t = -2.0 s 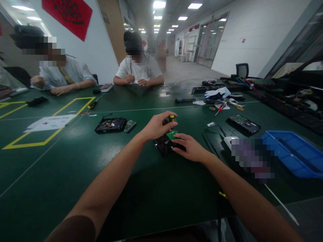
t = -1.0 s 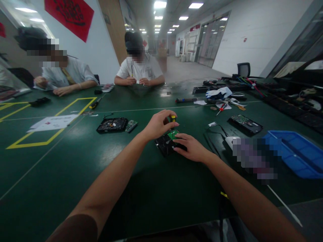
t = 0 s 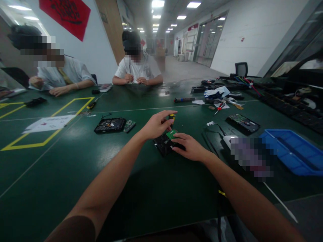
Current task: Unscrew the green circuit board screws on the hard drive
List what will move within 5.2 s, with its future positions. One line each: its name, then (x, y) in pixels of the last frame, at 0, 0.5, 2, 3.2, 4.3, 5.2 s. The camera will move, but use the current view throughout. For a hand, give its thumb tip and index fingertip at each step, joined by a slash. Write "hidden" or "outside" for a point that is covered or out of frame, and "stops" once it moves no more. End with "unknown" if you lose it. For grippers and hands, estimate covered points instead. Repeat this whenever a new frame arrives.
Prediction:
left hand: (174, 121)/(178, 113) (179, 126)/(174, 118) (176, 121)/(177, 114) (175, 119)/(176, 112) (176, 121)/(179, 115) (177, 122)/(176, 115)

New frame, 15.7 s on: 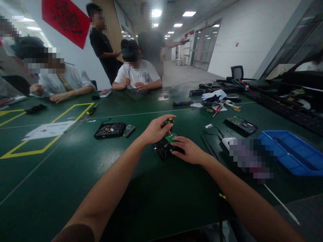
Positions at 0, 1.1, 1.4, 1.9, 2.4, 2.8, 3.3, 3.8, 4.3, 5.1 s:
left hand: (172, 125)/(177, 117) (172, 125)/(176, 116) (172, 125)/(176, 116) (171, 124)/(175, 116) (172, 125)/(175, 118) (175, 127)/(171, 121) (174, 124)/(170, 120) (174, 125)/(175, 116) (172, 124)/(175, 114) (173, 125)/(175, 118)

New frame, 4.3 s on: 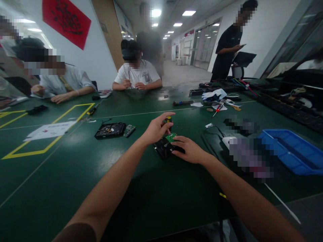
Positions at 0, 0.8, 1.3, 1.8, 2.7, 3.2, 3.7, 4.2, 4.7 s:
left hand: (172, 124)/(175, 114) (173, 125)/(174, 118) (172, 124)/(174, 117) (171, 123)/(174, 114) (172, 126)/(176, 116) (172, 125)/(173, 120) (173, 125)/(173, 120) (171, 122)/(174, 117) (172, 124)/(174, 118)

